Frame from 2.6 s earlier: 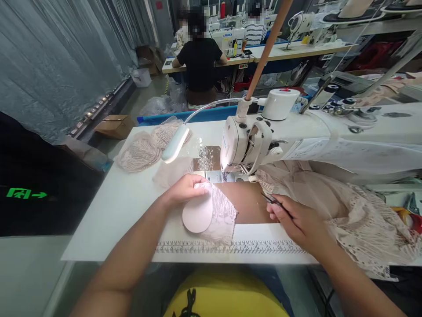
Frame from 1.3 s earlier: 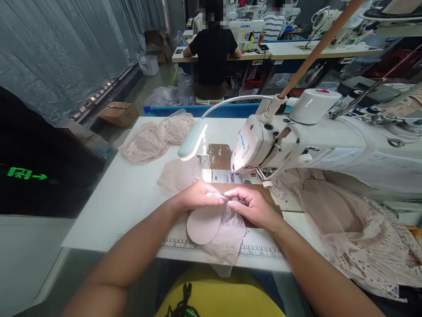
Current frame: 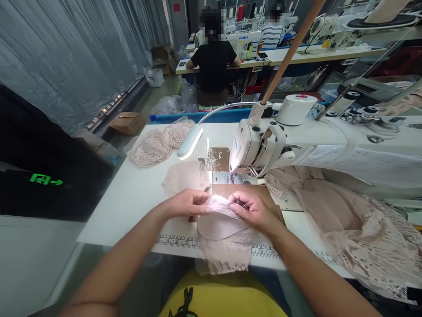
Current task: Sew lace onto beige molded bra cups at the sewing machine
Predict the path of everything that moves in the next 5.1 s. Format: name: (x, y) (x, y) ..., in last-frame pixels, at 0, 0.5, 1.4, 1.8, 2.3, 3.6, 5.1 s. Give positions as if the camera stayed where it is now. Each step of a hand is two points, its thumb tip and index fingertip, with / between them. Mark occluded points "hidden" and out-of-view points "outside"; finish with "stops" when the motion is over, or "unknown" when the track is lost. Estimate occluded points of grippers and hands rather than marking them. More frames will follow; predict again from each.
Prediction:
black thread snips: (241, 204) hidden hidden (252, 207) (231, 192) stops
beige bra cup with lace: (223, 231) (223, 234) (217, 231) (249, 231) stops
beige bra cup with lace: (185, 178) (185, 178) (194, 180) (193, 201) (191, 210) (200, 214) (200, 207)
right hand: (230, 204)/(229, 207) (234, 199)/(226, 195) (221, 222)/(213, 219) (248, 209)/(244, 211) (219, 191)/(226, 198) (221, 196)/(221, 191) (223, 195)/(221, 191)

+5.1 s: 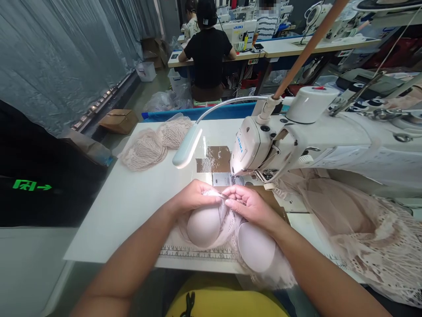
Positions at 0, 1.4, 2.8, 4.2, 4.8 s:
black thread snips: (234, 200) (282, 231) (350, 206) hidden hidden
beige bra cup with lace: (202, 225) (203, 247) hidden hidden hidden
beige bra cup with lace: hidden hidden hidden outside (182, 231)
left hand: (222, 200)/(220, 202) (204, 229)/(206, 224) (182, 203)/(186, 192) outside (191, 244)/(197, 227)
right hand: (226, 202)/(222, 196) (268, 230)/(271, 232) (337, 210)/(339, 202) unknown

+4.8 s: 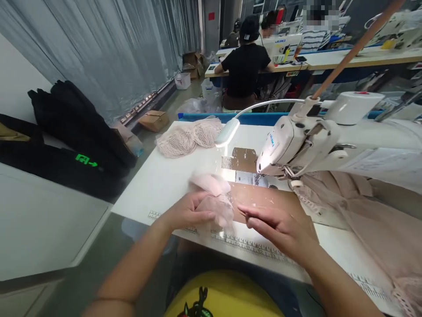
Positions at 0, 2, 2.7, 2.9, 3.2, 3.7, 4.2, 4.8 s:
beige bra cup with lace: (213, 199) (183, 175) stops
beige bra cup with lace: hidden (337, 225) (264, 244) (252, 262) (235, 260) (237, 243) (240, 240) (244, 218)
left hand: (217, 214)/(221, 207) (189, 190)/(196, 184) (224, 234)/(227, 241) (232, 276)/(248, 246) (237, 264)/(247, 226) (233, 228)/(238, 239) (238, 222)/(235, 235) (225, 221)/(243, 215)
right hand: (251, 220)/(238, 209) (282, 247)/(272, 245) (303, 250)/(316, 256) (255, 255)/(259, 258) (241, 264)/(233, 259) (256, 229)/(243, 222) (259, 219)/(252, 229) (263, 219)/(259, 229)

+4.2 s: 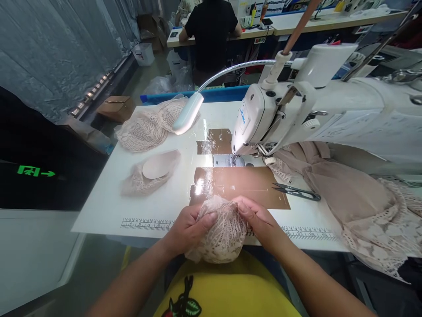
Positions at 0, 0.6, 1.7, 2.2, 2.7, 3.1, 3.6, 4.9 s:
beige bra cup with lace: (220, 231) (223, 207) (224, 232) (223, 230) (239, 228) (219, 204) (216, 168) (217, 161)
left hand: (216, 214)/(215, 227) (201, 218)/(220, 203) (220, 235)/(219, 222) (222, 215)/(218, 218) (233, 219)/(230, 218) (206, 183)/(200, 190) (232, 179)/(229, 183) (232, 171)/(235, 162)
right hand: (236, 204)/(231, 214) (240, 205)/(238, 213) (228, 215)/(237, 225) (229, 212)/(229, 209) (235, 208)/(240, 216) (249, 193)/(245, 193) (249, 177)/(238, 179) (249, 178)/(235, 172)

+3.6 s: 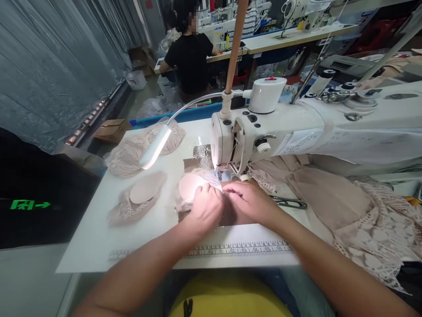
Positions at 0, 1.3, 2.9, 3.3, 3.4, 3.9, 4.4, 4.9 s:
beige bra cup with lace: (138, 197) (138, 197) hidden (249, 217) (211, 225) (211, 230) (218, 232) (217, 221)
beige bra cup with lace: (196, 189) (199, 183) (177, 196) (129, 203) stops
left hand: (218, 196)/(217, 199) (217, 188)/(220, 178) (190, 214)/(192, 201) (174, 237)/(172, 204) (192, 265)/(199, 223) (178, 310)/(202, 230) (192, 257)/(202, 240) (196, 249)/(199, 216)
right hand: (233, 193)/(223, 196) (235, 193)/(221, 187) unknown

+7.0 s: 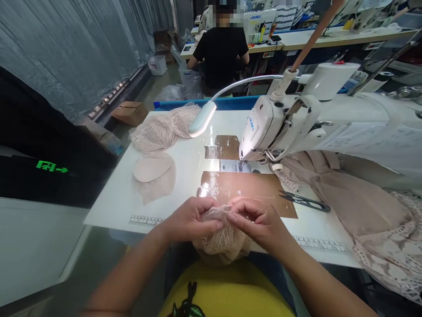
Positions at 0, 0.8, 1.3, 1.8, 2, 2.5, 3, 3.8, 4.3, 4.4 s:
beige bra cup with lace: (222, 234) (228, 233) (236, 233) (203, 179) (204, 162) (221, 176) (221, 173) (219, 170) (228, 202) (231, 205)
left hand: (222, 224)/(221, 220) (228, 208)/(221, 214) (235, 214)/(230, 222) (190, 160)/(186, 169) (212, 163)/(209, 171) (251, 190)/(244, 196) (241, 176)/(242, 174) (234, 172)/(238, 164) (225, 204)/(243, 211) (227, 197)/(244, 197)
right hand: (228, 217)/(232, 223) (232, 206)/(233, 206) (238, 209)/(242, 215) (270, 192)/(262, 191) (270, 187)/(262, 188) (252, 189)/(245, 189) (257, 183)/(241, 174) (258, 183)/(243, 175) (259, 183)/(245, 180) (259, 184)/(244, 182)

